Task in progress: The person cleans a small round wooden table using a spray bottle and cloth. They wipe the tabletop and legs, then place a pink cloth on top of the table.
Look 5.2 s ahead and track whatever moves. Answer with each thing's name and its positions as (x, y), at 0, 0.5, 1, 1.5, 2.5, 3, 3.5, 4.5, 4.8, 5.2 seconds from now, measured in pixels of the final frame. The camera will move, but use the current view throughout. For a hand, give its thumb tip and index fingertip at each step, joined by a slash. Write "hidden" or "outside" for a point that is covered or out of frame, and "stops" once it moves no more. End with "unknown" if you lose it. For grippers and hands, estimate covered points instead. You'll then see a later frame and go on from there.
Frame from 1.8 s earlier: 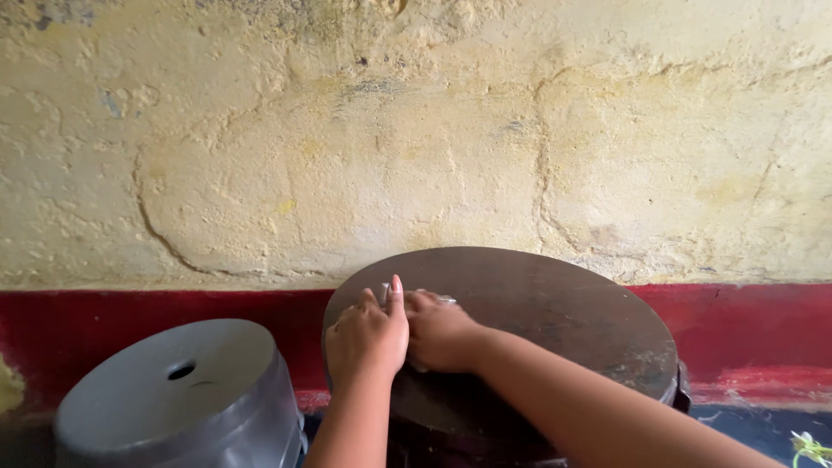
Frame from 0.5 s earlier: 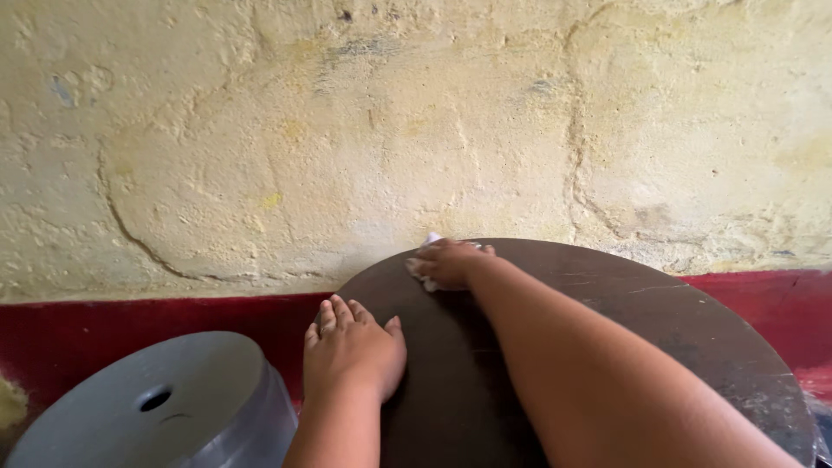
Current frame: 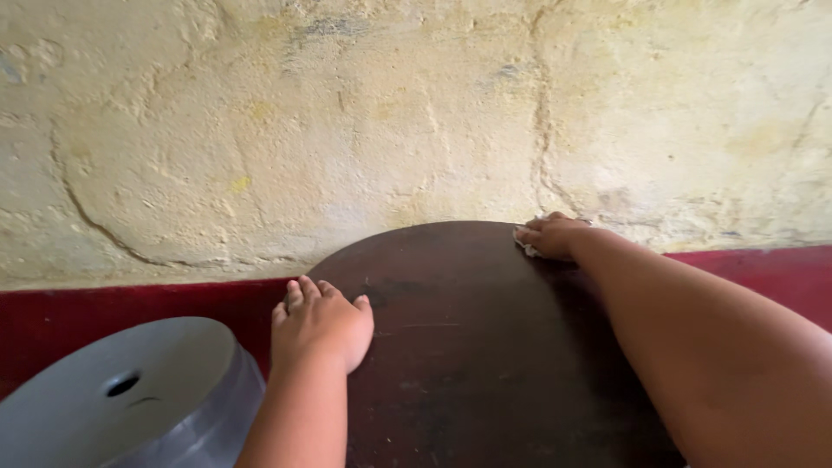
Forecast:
small whitish wiping cloth: (530, 238) (421, 256) (496, 236) (550, 259) (578, 316) (626, 291) (421, 372) (575, 296) (638, 319) (700, 436)
left hand: (360, 295)/(317, 277) (354, 287)/(316, 265) (367, 277)/(342, 280) (418, 277)/(396, 288) (436, 268)/(397, 286) (452, 368)/(401, 321) (396, 316)/(389, 299) (407, 323)/(407, 346) (405, 321)/(405, 341) (397, 310)/(396, 340)
right hand: (513, 236)/(520, 227) (400, 280)/(394, 259) (481, 264)/(469, 238) (535, 274)/(528, 257) (582, 361)/(551, 331) (620, 316)/(599, 289) (389, 466)/(393, 400) (579, 329)/(550, 309) (636, 351)/(619, 327) outside/(738, 422)

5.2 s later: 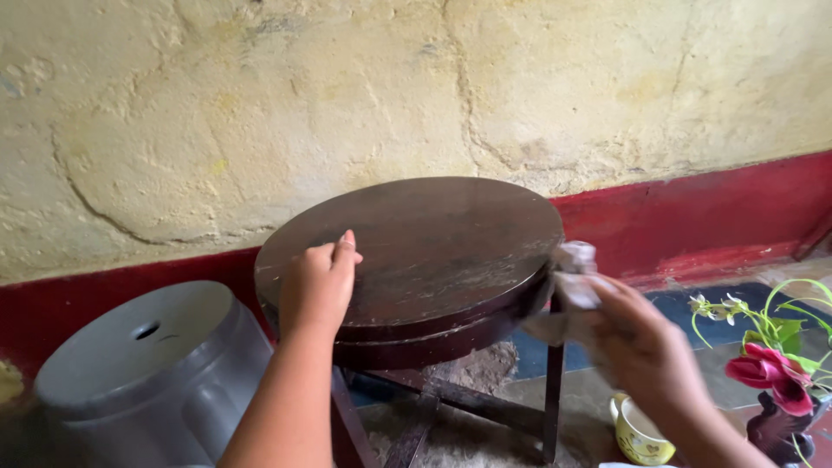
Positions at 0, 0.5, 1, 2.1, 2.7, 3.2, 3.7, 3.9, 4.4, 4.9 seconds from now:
small whitish wiping cloth: (567, 296) (633, 364) (597, 354) (564, 382) (589, 308) (544, 365) (545, 298) (549, 335) (546, 392) (537, 349)
left hand: (352, 237)/(357, 264) (374, 254)/(360, 280) (618, 407)/(598, 353) (563, 376)/(563, 393) (640, 342)/(616, 285) (565, 374)/(558, 352) (545, 335)/(570, 293) (532, 355)/(558, 338) (567, 415)/(559, 401) (554, 389)/(571, 372)
right hand: (598, 331)/(588, 282) (665, 347)/(651, 336) (632, 353)/(601, 335) (576, 384)/(573, 367) (589, 372)/(566, 351) (617, 381)/(595, 362) (625, 370)/(605, 352) (627, 367)/(608, 351) (621, 367)/(601, 357) (623, 368)/(605, 349)

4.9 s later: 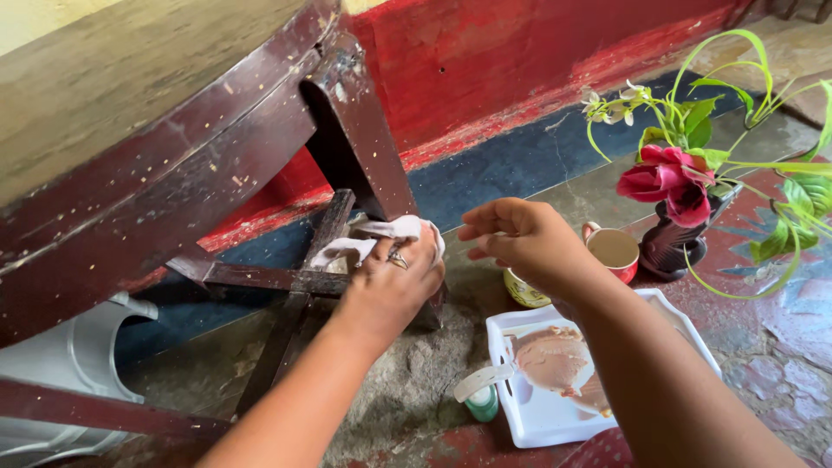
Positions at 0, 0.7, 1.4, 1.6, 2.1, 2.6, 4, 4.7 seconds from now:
small whitish wiping cloth: (390, 238) (422, 275) (428, 284) (442, 316) (425, 264) (442, 293) (405, 275) (416, 293)
left hand: (417, 282)/(436, 257) (377, 245)/(392, 235) (389, 233)/(420, 230) (393, 271)/(429, 282) (426, 260)/(394, 243) (438, 270)/(408, 256) (388, 191)/(414, 198) (366, 257)/(404, 258)
right hand: (483, 240)/(466, 220) (467, 243)/(457, 223) (458, 247)/(444, 233) (460, 245)/(448, 235) (461, 246)/(450, 235) (456, 237)/(445, 230) (448, 254)/(439, 250) (443, 261)/(430, 258)

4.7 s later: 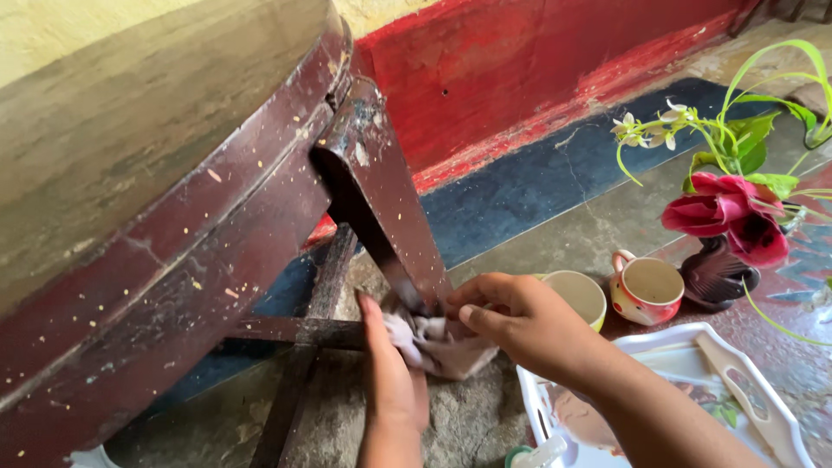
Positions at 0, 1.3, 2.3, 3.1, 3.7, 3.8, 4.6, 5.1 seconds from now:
small whitish wiping cloth: (435, 344) (443, 461) (355, 442) outside (366, 459) (372, 461) (352, 334) (363, 311)
green spray bottle: (529, 458) (529, 458) (515, 415) (493, 456) (466, 443) (467, 444) (537, 411) (559, 412)
left hand: (376, 307)/(419, 303) (403, 390)/(424, 406) (341, 404)/(329, 395) (336, 427)/(329, 419) (352, 421)/(347, 412) (355, 418)/(347, 408) (383, 297)/(337, 295) (392, 330)/(385, 309)
right hand: (468, 316)/(452, 310) (471, 451)/(438, 406) (438, 388)/(427, 355) (381, 371)/(446, 375) (346, 392)/(400, 359) (345, 388)/(400, 360) (409, 320)/(466, 361) (425, 351)/(479, 388)

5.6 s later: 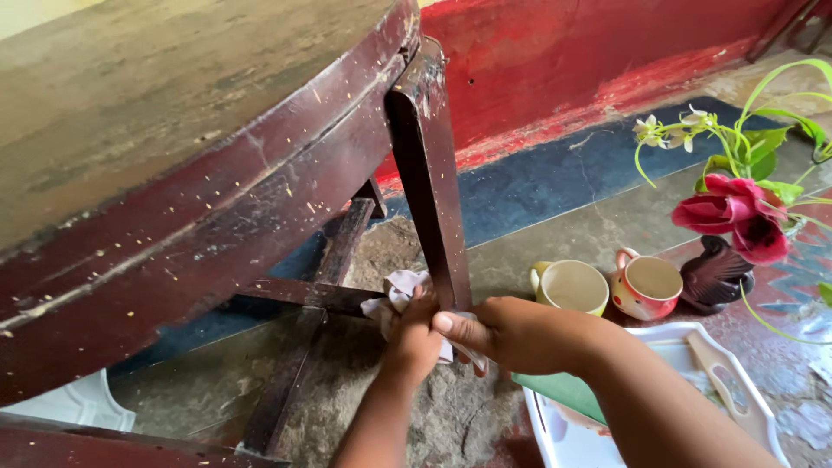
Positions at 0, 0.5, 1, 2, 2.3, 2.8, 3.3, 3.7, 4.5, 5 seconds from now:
small whitish wiping cloth: (403, 302) (324, 312) (315, 352) (354, 401) (356, 373) (271, 375) (306, 305) (270, 387) (311, 296) (280, 374)
green spray bottle: (553, 387) (549, 389) (544, 386) (420, 439) (432, 443) (442, 417) (458, 415) (464, 423) (470, 414) (481, 414)
left hand: (445, 311)/(454, 289) (307, 308)/(310, 287) (310, 368)/(294, 344) (368, 431)/(365, 402) (350, 396)/(352, 374) (345, 389)/(280, 357) (323, 312)/(291, 299) (297, 412)/(287, 397) (316, 331)/(325, 294) (295, 412)/(288, 398)
right hand: (440, 321)/(477, 357) (435, 328)/(481, 370) (427, 338)/(478, 369) (336, 323)/(367, 380) (339, 317)/(368, 370) (361, 295)/(382, 336) (371, 302)/(391, 337) (364, 308)/(397, 348) (369, 318)/(412, 349) (378, 315)/(419, 354)

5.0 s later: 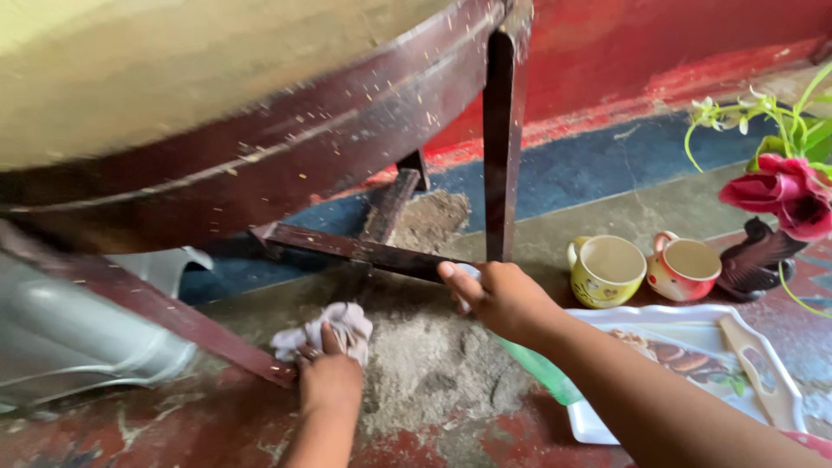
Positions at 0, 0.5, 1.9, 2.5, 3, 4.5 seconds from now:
small whitish wiping cloth: (331, 333) (352, 359) (161, 294) (323, 425) (453, 321) (510, 190)
green spray bottle: (533, 363) (556, 389) (489, 400) (491, 397) (554, 352) (686, 282)
left hand: (345, 367)/(337, 355) (331, 386)/(346, 388) (227, 279)/(65, 283) (330, 404)/(275, 384) (452, 301)/(432, 282) (529, 228)/(514, 193)
right hand: (444, 269)/(474, 311) (468, 281)/(486, 330) (433, 275)/(427, 324) (434, 288)/(431, 333) (505, 225)/(494, 274) (738, 121)/(637, 180)

